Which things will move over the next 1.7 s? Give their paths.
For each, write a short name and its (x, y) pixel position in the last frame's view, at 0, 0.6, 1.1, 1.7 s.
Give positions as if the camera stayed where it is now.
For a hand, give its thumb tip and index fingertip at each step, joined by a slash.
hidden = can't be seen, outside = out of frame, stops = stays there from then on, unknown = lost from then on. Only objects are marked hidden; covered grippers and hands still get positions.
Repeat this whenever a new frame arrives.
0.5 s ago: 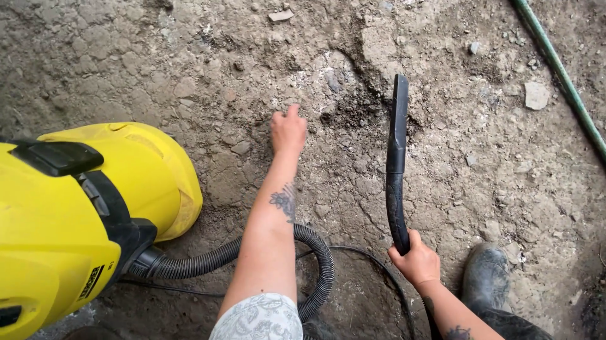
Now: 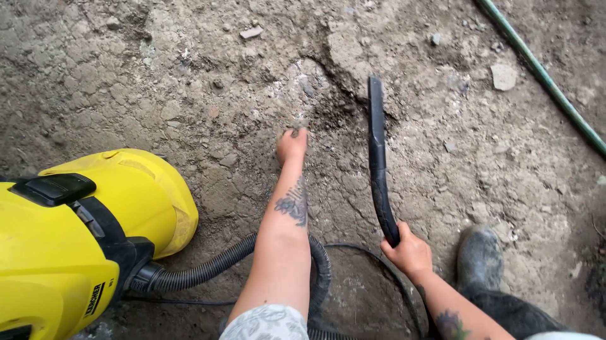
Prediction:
black vacuum crevice nozzle with hose: (378, 162) (389, 209) (312, 140) (297, 205)
left hand: (303, 130)/(301, 136) outside (349, 169)/(346, 179) (278, 182)/(277, 197)
right hand: (384, 239)/(396, 225) (379, 224)/(395, 217) (345, 219)/(350, 191) (370, 251)/(342, 219)

